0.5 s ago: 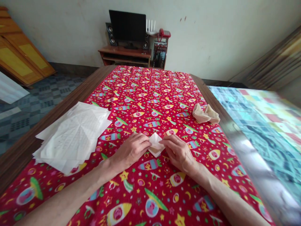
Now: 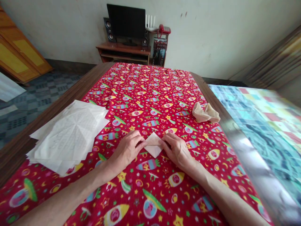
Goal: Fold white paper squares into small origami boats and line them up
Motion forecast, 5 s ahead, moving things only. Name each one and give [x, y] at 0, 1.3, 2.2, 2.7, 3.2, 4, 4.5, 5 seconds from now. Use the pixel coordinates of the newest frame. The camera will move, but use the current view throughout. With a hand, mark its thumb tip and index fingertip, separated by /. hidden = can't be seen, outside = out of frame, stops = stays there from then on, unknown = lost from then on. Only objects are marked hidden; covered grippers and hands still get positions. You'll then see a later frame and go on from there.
white folded paper square: [153, 145] [155, 145] [153, 145] [151, 145] [151, 144] [155, 139] [149, 150] [152, 149]
left hand: [146, 143]/[143, 145] [144, 150]/[155, 142] [133, 152]/[147, 144] [134, 152]/[146, 144] [145, 141]/[142, 146] [152, 147]/[151, 130] [147, 143]/[151, 129] [143, 153]/[150, 151]
right hand: [161, 142]/[161, 146] [159, 139]/[162, 143] [165, 159]/[157, 147] [152, 158]/[149, 143] [148, 156]/[150, 145] [162, 138]/[161, 140] [158, 144]/[157, 140] [160, 144]/[159, 146]

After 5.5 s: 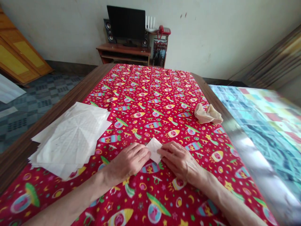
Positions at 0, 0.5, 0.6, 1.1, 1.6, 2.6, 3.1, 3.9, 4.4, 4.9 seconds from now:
white folded paper square: [154, 150] [154, 146] [153, 146] [153, 145] [155, 143] [155, 144] [154, 145] [151, 142] [155, 139] [157, 148]
left hand: [145, 158]/[151, 156] [146, 147]/[145, 152] [146, 146]/[143, 151] [147, 146]/[144, 150] [152, 160]/[161, 148] [151, 163]/[158, 147] [139, 162]/[147, 150] [148, 144]/[152, 133] [153, 146]/[153, 127] [153, 153]/[159, 146]
right hand: [166, 158]/[157, 154] [161, 149]/[163, 153] [161, 148]/[164, 153] [159, 145]/[165, 149] [160, 145]/[165, 149] [168, 165]/[160, 148] [170, 162]/[163, 148] [158, 147]/[157, 149] [154, 142]/[154, 144] [164, 144]/[166, 148]

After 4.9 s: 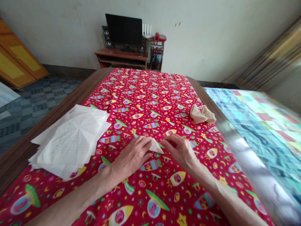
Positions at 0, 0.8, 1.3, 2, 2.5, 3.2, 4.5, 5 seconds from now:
white folded paper square: [155, 146] [152, 144] [151, 144] [150, 144] [153, 143] [151, 143] stops
left hand: [152, 151]/[157, 145] [144, 148]/[145, 147] [142, 148]/[142, 150] [143, 144]/[141, 145] [147, 149]/[153, 147] [140, 155]/[149, 148] [145, 139]/[145, 147] [151, 146]/[148, 146]
right hand: [162, 143]/[164, 147] [156, 150]/[157, 145] [155, 150]/[156, 155] [156, 146]/[159, 150] [157, 145]/[160, 148] [160, 163]/[153, 150] [153, 149]/[148, 147] [157, 151]/[148, 147]

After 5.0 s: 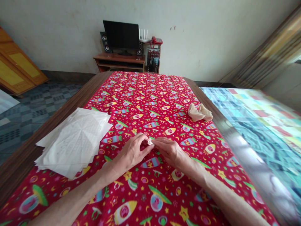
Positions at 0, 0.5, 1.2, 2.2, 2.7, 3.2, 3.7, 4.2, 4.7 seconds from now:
white folded paper square: [150, 142] [150, 140] [151, 140] [151, 148] [150, 147] [150, 148] [150, 148] [150, 148] [151, 142]
left hand: [152, 144]/[149, 145] [150, 143]/[149, 143] [147, 141]/[154, 133] [144, 149]/[151, 144] [145, 148]/[145, 151] [148, 146]/[143, 148] [147, 146]/[141, 147] [150, 144]/[142, 146] [145, 145]/[142, 142]
right hand: [158, 148]/[148, 145] [155, 144]/[152, 143] [153, 141]/[152, 140] [159, 149]/[155, 145] [157, 150]/[157, 152] [155, 147]/[157, 152] [154, 147]/[159, 150] [154, 146]/[158, 148] [157, 145]/[159, 148]

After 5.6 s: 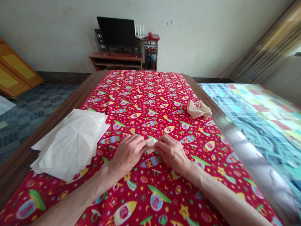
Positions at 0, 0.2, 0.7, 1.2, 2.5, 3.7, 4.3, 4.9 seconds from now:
white folded paper square: [151, 145] [150, 145] [150, 146] [150, 146] [153, 149] [153, 137] [159, 138] [156, 138]
left hand: [147, 146]/[146, 148] [145, 145]/[145, 148] [146, 142]/[143, 145] [148, 143]/[142, 145] [155, 141]/[154, 141] [140, 132]/[140, 135] [149, 150]/[160, 138] [154, 152]/[159, 138]
right hand: [157, 146]/[156, 149] [157, 147]/[157, 150] [155, 146]/[158, 150] [154, 145]/[159, 148] [155, 142]/[156, 146] [167, 133]/[168, 137] [167, 134]/[168, 138] [159, 154]/[154, 139]

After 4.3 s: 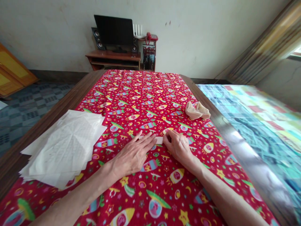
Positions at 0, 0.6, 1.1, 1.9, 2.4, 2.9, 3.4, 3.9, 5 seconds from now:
white folded paper square: [158, 141] [155, 141] [150, 141] [152, 138] [152, 144] [154, 144] [149, 139] [152, 144] [151, 146]
left hand: [148, 153]/[159, 141] [153, 155]/[157, 141] [138, 150]/[145, 143] [145, 132]/[143, 123] [150, 137]/[149, 129] [149, 137]/[151, 132] [148, 137]/[151, 134] [150, 141]/[150, 134] [150, 142]/[151, 130]
right hand: [166, 136]/[167, 140] [157, 157]/[153, 142] [162, 153]/[157, 143] [159, 142]/[160, 142] [155, 142]/[156, 145] [158, 140]/[159, 146] [153, 146]/[150, 145] [153, 143]/[150, 143] [156, 141]/[155, 145]

